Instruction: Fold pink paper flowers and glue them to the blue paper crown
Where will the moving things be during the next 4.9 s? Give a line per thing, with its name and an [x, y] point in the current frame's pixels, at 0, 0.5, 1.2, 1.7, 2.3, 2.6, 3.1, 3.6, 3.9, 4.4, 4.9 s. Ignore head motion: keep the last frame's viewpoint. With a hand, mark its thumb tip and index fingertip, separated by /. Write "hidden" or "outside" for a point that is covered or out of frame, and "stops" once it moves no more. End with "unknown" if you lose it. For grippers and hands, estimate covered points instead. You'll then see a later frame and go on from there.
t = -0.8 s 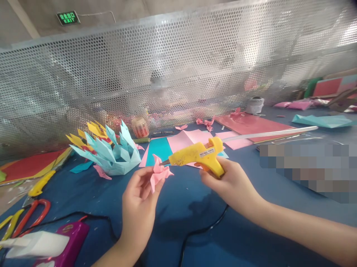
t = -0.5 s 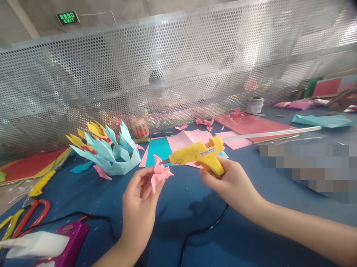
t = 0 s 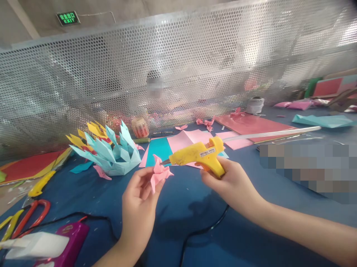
pink paper flower: [160, 174] [158, 173] [157, 172] [158, 172] [159, 172] [159, 173] [159, 174] [154, 171] [153, 170] [96, 154] hidden
yellow hot glue gun: [199, 154] [198, 156] [198, 157] [199, 156] [200, 155] [200, 154] [204, 152] [199, 157] [197, 159] [188, 167] [197, 177]
left hand: [164, 175]/[159, 171] [162, 174]/[157, 169] [162, 174]/[154, 169] [161, 175]/[155, 170] [163, 175]/[157, 170] [163, 176]/[158, 171] [163, 176]/[157, 171] [159, 172]/[150, 168] [159, 172]/[148, 167] [110, 154]/[96, 156] unknown
right hand: [202, 173]/[202, 174] [203, 174]/[202, 175] [203, 175]/[200, 174] [203, 174]/[202, 175] [203, 172]/[199, 171] [203, 172]/[201, 172] [200, 169]/[202, 168] [201, 176]/[198, 172] [201, 176]/[200, 174] [195, 182]/[202, 188] [193, 174]/[194, 168]

